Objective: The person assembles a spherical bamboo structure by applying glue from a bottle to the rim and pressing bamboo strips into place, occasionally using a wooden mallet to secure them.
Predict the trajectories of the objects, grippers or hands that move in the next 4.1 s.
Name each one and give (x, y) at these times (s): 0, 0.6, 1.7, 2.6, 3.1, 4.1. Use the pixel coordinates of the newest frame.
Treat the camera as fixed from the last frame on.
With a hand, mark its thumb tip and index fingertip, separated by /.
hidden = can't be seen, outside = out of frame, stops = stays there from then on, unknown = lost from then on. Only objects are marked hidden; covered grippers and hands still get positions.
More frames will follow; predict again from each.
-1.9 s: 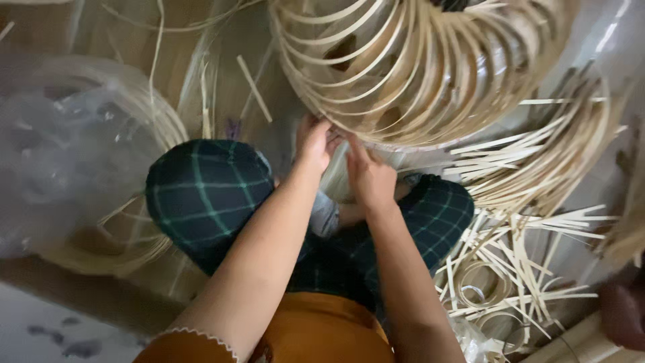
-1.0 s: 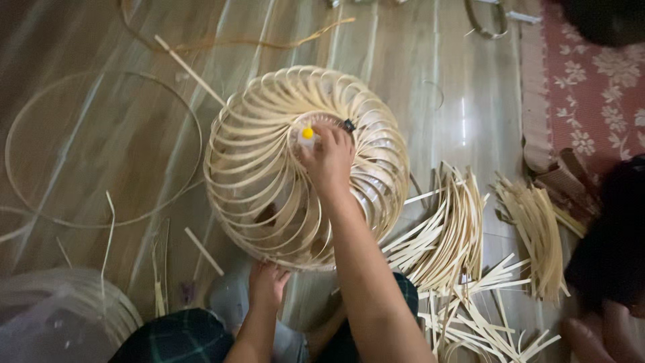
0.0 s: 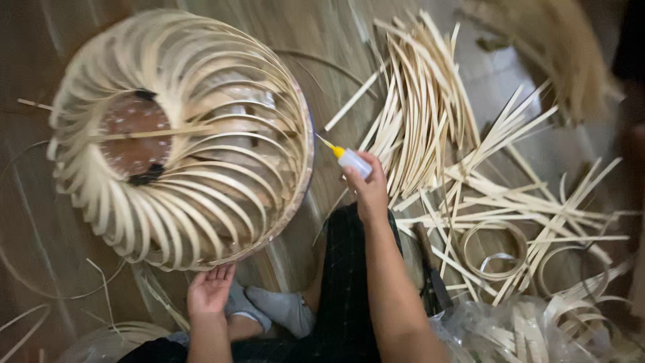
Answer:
spherical bamboo frame on round mold: (181, 141) (171, 159) (169, 166) (180, 157) (203, 159) (204, 160)
glue bottle with yellow nozzle: (352, 161) (362, 153) (355, 147) (341, 151) stops
left hand: (203, 266)/(213, 256) (170, 288)/(176, 277) (167, 282)/(176, 270) (262, 271)/(259, 257) (306, 238)/(296, 210) (297, 221)/(295, 197)
right hand: (348, 169)/(356, 155) (360, 154)/(358, 149) (348, 149)/(352, 145) (341, 160)/(343, 139) (301, 166)/(306, 167) (298, 163)/(307, 166)

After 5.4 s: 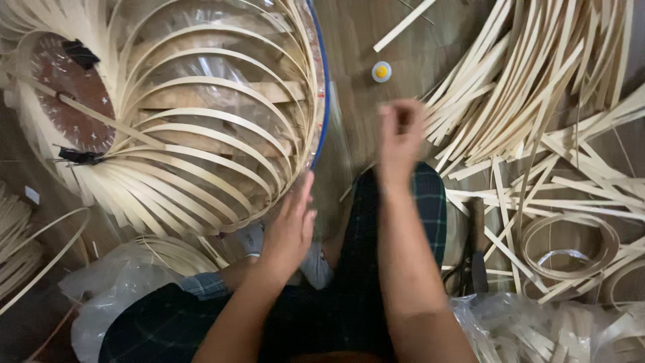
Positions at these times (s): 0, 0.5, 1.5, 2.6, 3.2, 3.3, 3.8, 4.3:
spherical bamboo frame on round mold: (161, 101) (202, 83) (196, 47) (210, 37) (197, 34) stops
glue bottle with yellow nozzle: (381, 73) (381, 73) (340, 97) (368, 87) (371, 74) (370, 77) (364, 76) (365, 96)
left hand: (311, 213)/(306, 173) (317, 159)/(329, 119) (308, 62)/(308, 55) (310, 142)/(316, 105) (340, 280)/(351, 262) (340, 287)/(353, 272) (316, 199)/(313, 183) (316, 187)/(310, 172)
right hand: (379, 108)/(391, 105) (372, 92)/(404, 51) (317, 97)/(330, 84) (347, 104)/(372, 78) (352, 82)/(371, 65) (352, 81)/(371, 67) (345, 78)/(366, 67) (348, 98)/(367, 91)

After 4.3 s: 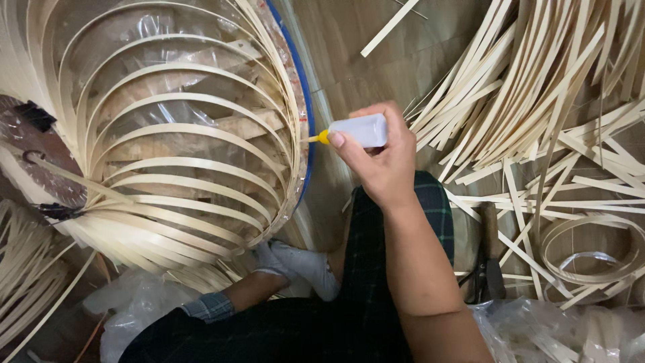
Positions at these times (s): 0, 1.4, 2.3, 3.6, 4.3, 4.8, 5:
spherical bamboo frame on round mold: (146, 121) (146, 148) (151, 179) (154, 171) (162, 152) (150, 163) (150, 163)
glue bottle with yellow nozzle: (354, 132) (356, 192) (369, 184) (404, 187) (402, 189) (358, 197) (352, 199)
left hand: (310, 229)/(303, 210) (237, 254)/(245, 231) (270, 258)/(283, 237) (332, 218)/(299, 171) (319, 202)/(309, 158) (307, 279)/(296, 240) (306, 278)/(295, 243)
right hand: (335, 135)/(357, 122) (338, 195)/(362, 180) (350, 186)/(375, 167) (404, 186)/(407, 170) (400, 190)/(405, 175) (341, 201)/(364, 183) (335, 202)/(358, 183)

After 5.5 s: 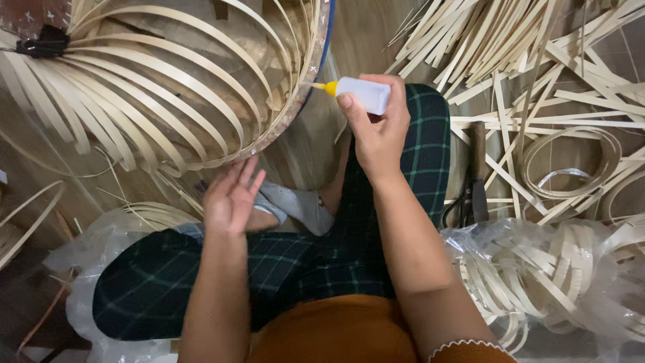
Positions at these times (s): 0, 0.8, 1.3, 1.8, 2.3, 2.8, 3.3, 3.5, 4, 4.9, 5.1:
spherical bamboo frame on round mold: (161, 48) (175, 56) (175, 56) (175, 56) (175, 56) (175, 56) (175, 56) (175, 56) (184, 56) (207, 41) (207, 41)
glue bottle with yellow nozzle: (360, 95) (380, 76) (377, 85) (367, 96) (351, 109) (331, 131) (317, 144) (315, 139) (356, 134) (406, 115) (406, 112)
left hand: (231, 167)/(235, 152) (278, 175)/(283, 156) (286, 175)/(290, 160) (288, 176)/(291, 161) (283, 175)/(287, 160) (276, 173)/(281, 160) (275, 172)/(281, 159) (275, 172)/(282, 159) (186, 156)/(191, 146) (282, 174)/(289, 162) (282, 174)/(288, 164)
right hand: (343, 96)/(364, 82) (369, 77)/(388, 64) (366, 83)/(383, 74) (354, 96)/(370, 88) (338, 112)/(353, 104) (314, 138)/(333, 125) (298, 153)/(317, 135) (295, 151)/(315, 132) (353, 146)/(353, 131) (405, 121)/(416, 110) (403, 117)/(416, 107)

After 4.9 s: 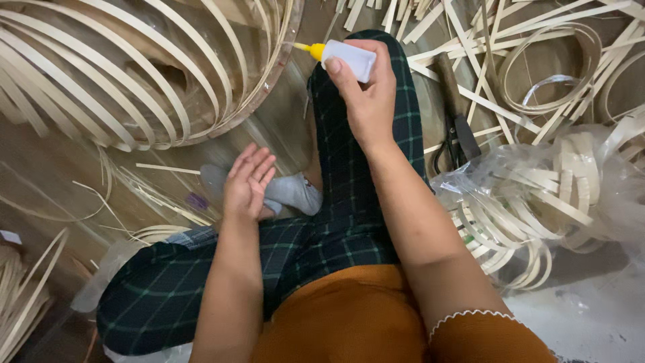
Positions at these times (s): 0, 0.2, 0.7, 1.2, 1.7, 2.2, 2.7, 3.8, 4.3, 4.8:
spherical bamboo frame on round mold: (131, 35) (131, 35) (131, 35) (131, 35) (131, 35) outside outside (69, 37) (74, 43) (62, 35)
glue bottle with yellow nozzle: (346, 59) (343, 56) (324, 77) (367, 52) (462, 41) (448, 84) (429, 52) stops
left hand: (248, 158)/(253, 146) (249, 159)/(254, 148) (251, 157)/(255, 145) (249, 152)/(248, 138) (231, 162)/(228, 147) (201, 158)/(199, 145) (219, 153)/(214, 142) (273, 141)/(248, 97) (270, 137)/(256, 92) (258, 155)/(228, 122)
right hand: (333, 61)/(346, 48) (329, 58)/(345, 45) (312, 78)/(330, 63) (371, 56)/(377, 33) (452, 48)/(468, 33) (449, 80)/(477, 65) (305, 112)/(295, 56) (255, 58)/(267, 61) (256, 54)/(271, 62) (244, 84)/(255, 87)

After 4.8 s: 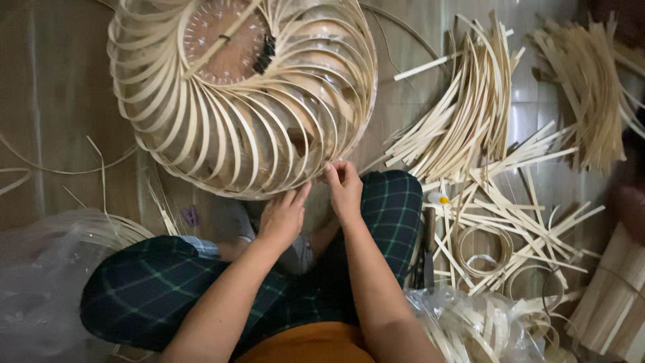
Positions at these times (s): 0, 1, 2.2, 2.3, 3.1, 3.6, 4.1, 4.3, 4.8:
spherical bamboo frame on round mold: (242, 76) (252, 76) (262, 80) (261, 83) (248, 86) (250, 91) (245, 93) (253, 96) (261, 91)
left hand: (303, 208)/(308, 178) (294, 215)/(298, 182) (295, 208)/(306, 186) (296, 207)/(306, 184) (283, 210)/(298, 187) (282, 205)/(282, 181) (275, 210)/(273, 186) (262, 217)/(253, 190) (258, 215)/(255, 187)
right hand: (328, 165)/(330, 169) (323, 168)/(323, 174) (324, 177)/(326, 173) (325, 176)/(326, 171) (315, 183)/(311, 179) (308, 192)/(297, 178) (295, 198)/(282, 180) (284, 194)/(276, 180) (285, 193)/(266, 183)

